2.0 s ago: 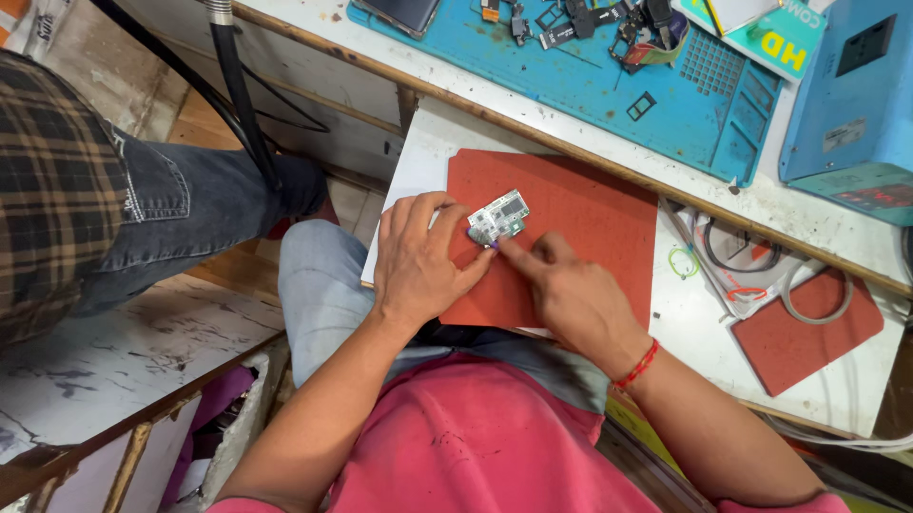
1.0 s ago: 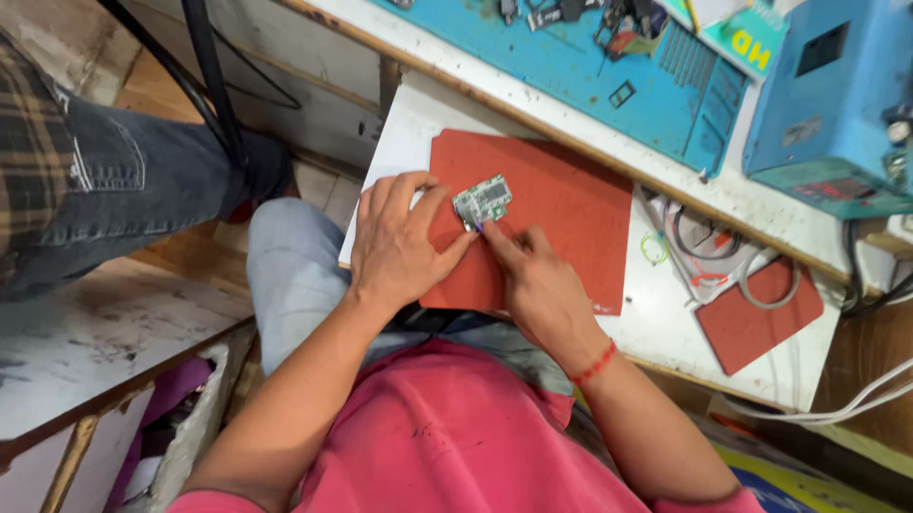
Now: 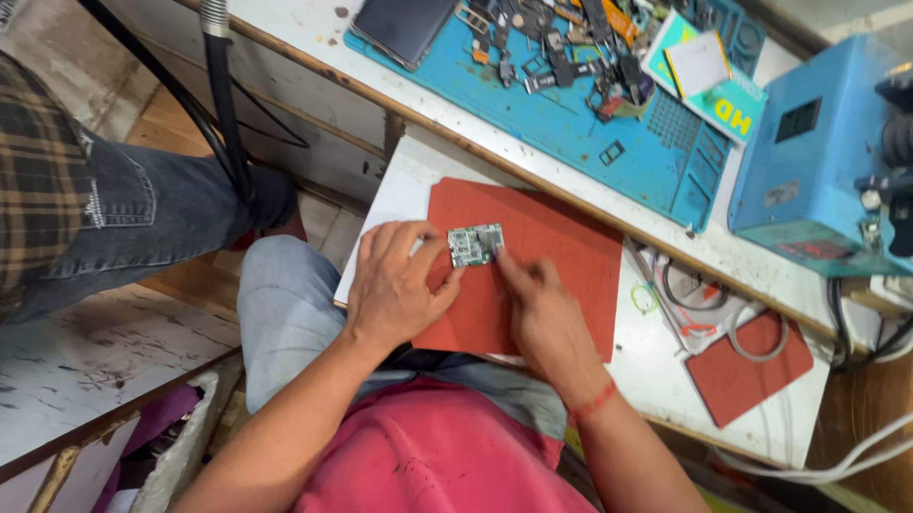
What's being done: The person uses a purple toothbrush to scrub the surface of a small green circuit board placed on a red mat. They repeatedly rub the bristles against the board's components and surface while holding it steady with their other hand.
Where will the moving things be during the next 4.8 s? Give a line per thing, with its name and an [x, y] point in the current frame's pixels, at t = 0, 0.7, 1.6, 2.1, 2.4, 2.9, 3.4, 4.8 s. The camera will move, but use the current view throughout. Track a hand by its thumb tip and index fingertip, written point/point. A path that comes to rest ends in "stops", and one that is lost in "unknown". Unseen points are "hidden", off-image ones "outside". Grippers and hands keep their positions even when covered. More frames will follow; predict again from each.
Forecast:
purple toothbrush: [496, 248] [506, 256] [467, 266] [467, 273] [501, 248] [498, 247] [500, 255] [484, 268]
small green circuit board: [475, 245] [476, 252] [479, 248] [480, 254] [479, 255] [477, 255] [474, 252] [491, 233]
left hand: [458, 275]/[447, 243] [462, 280]/[449, 240] [463, 280]/[449, 238] [465, 290]/[446, 257] [467, 290]/[447, 257] [465, 286]/[443, 254] [462, 283]/[440, 252] [474, 287]/[481, 295]
right hand: [516, 287]/[500, 243] [527, 308]/[515, 266] [517, 301]/[486, 260] [520, 304]/[490, 262] [530, 296]/[505, 252] [523, 297]/[500, 251] [531, 310]/[503, 262] [501, 274]/[501, 221]

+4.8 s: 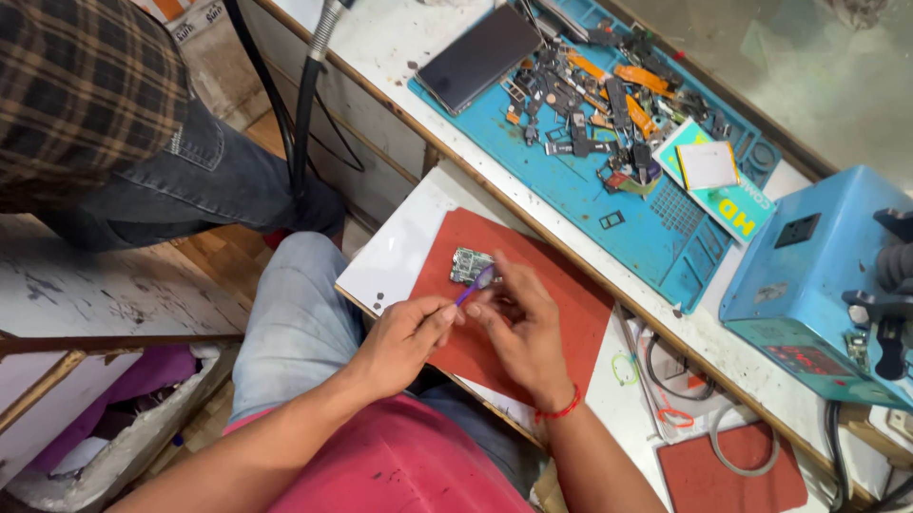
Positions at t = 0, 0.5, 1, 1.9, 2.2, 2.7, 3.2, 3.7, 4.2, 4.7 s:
purple toothbrush: [464, 298] [451, 355] [441, 304] [443, 302] [442, 292] [440, 299] [457, 313] [451, 293] [450, 325] [452, 293]
left hand: [449, 310]/[456, 325] [431, 365]/[451, 358] [417, 341]/[431, 309] [421, 340]/[433, 302] [418, 333]/[429, 294] [412, 335]/[422, 301] [428, 349]/[440, 311] [414, 337]/[435, 293] [414, 367]/[434, 324] [417, 333]/[435, 293]
right hand: [477, 308]/[489, 260] [482, 350]/[472, 336] [495, 295]/[509, 261] [495, 293]/[509, 272] [498, 295]/[504, 269] [496, 290]/[504, 267] [494, 295]/[506, 266] [496, 299]/[506, 271] stops

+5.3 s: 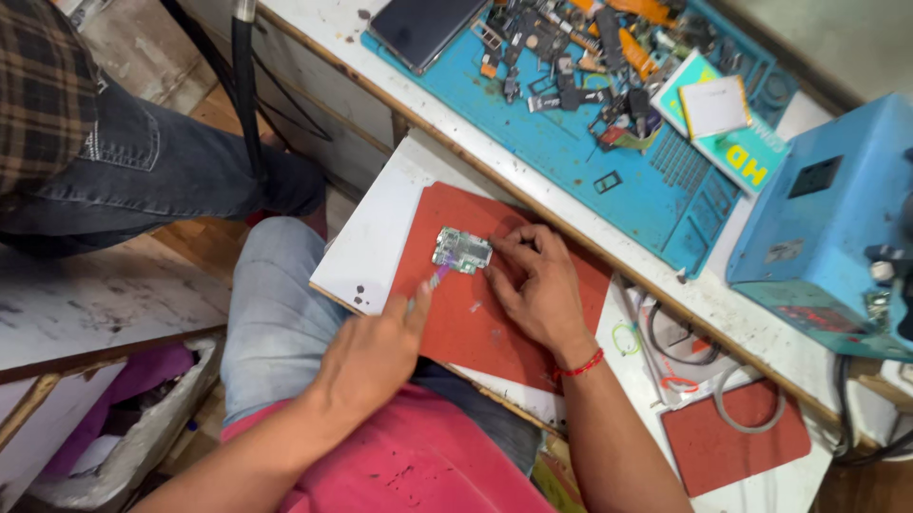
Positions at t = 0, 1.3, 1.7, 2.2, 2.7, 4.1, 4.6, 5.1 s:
purple toothbrush: [431, 284] [441, 303] [443, 300] [434, 298] [420, 282] [415, 281] [429, 284] [416, 265]
left hand: [400, 328]/[418, 283] [405, 349]/[425, 302] [408, 343]/[430, 301] [398, 346]/[420, 300] [390, 330]/[406, 281] [379, 335]/[397, 287] [393, 336]/[410, 289] [374, 325]/[395, 272]

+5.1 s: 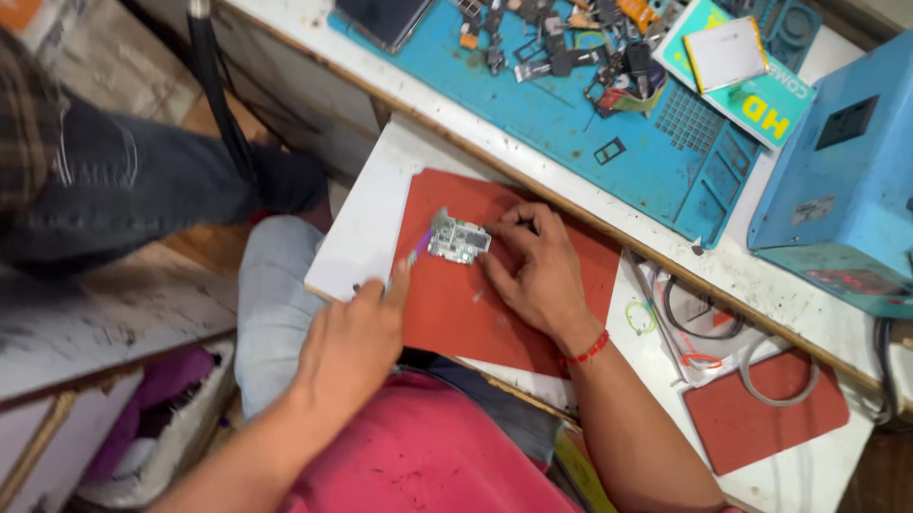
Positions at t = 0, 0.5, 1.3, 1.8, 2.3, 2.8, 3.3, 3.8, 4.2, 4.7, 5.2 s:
purple toothbrush: [411, 258] [427, 288] [416, 287] [428, 289] [410, 304] [512, 265] [487, 250] [476, 252] [479, 247] [463, 260] [457, 264]
small green circuit board: [459, 241] [460, 246] [461, 249] [456, 245] [457, 257] [445, 256] [444, 254] [438, 256] [444, 251] [442, 249] [443, 244]
left hand: [374, 322]/[390, 268] [391, 343]/[412, 290] [384, 335]/[406, 283] [389, 341]/[409, 294] [388, 318]/[401, 313] [425, 274]/[417, 218] [433, 284]/[411, 248] [434, 284]/[411, 248] [434, 285]/[410, 250] [434, 282]/[418, 242] [434, 283]/[415, 240]
right hand: [488, 263]/[493, 234] [487, 265]/[494, 234] [486, 271]/[492, 241] [488, 276]/[492, 247] [440, 320]/[434, 305] [514, 298]/[522, 259] [504, 313]/[485, 256] [502, 314]/[483, 260] [501, 308]/[483, 256] [493, 313]/[470, 263] [493, 318]/[466, 270]

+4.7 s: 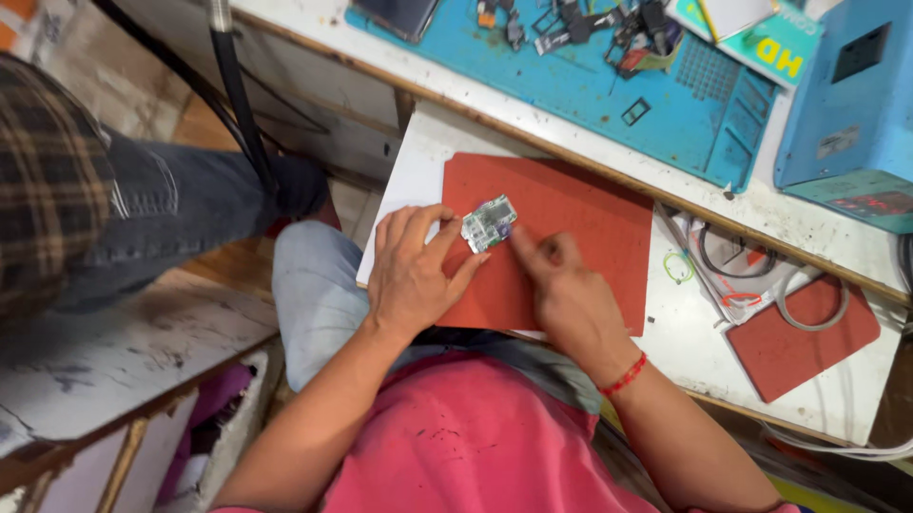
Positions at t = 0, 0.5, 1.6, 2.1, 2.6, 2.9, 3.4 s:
purple toothbrush: [504, 232] [499, 237] [499, 254] [517, 244] [531, 227] [522, 231] [510, 240]
left hand: [483, 258]/[462, 221] [483, 259]/[458, 220] [483, 263]/[462, 223] [487, 261]/[466, 223] [486, 260]/[465, 224] [486, 260]/[467, 225] [496, 265]/[476, 249]
right hand: [541, 279]/[512, 234] [543, 283]/[510, 241] [547, 292]/[516, 251] [555, 280]/[529, 239] [566, 263]/[533, 226] [556, 282]/[528, 234] [538, 277]/[518, 238]

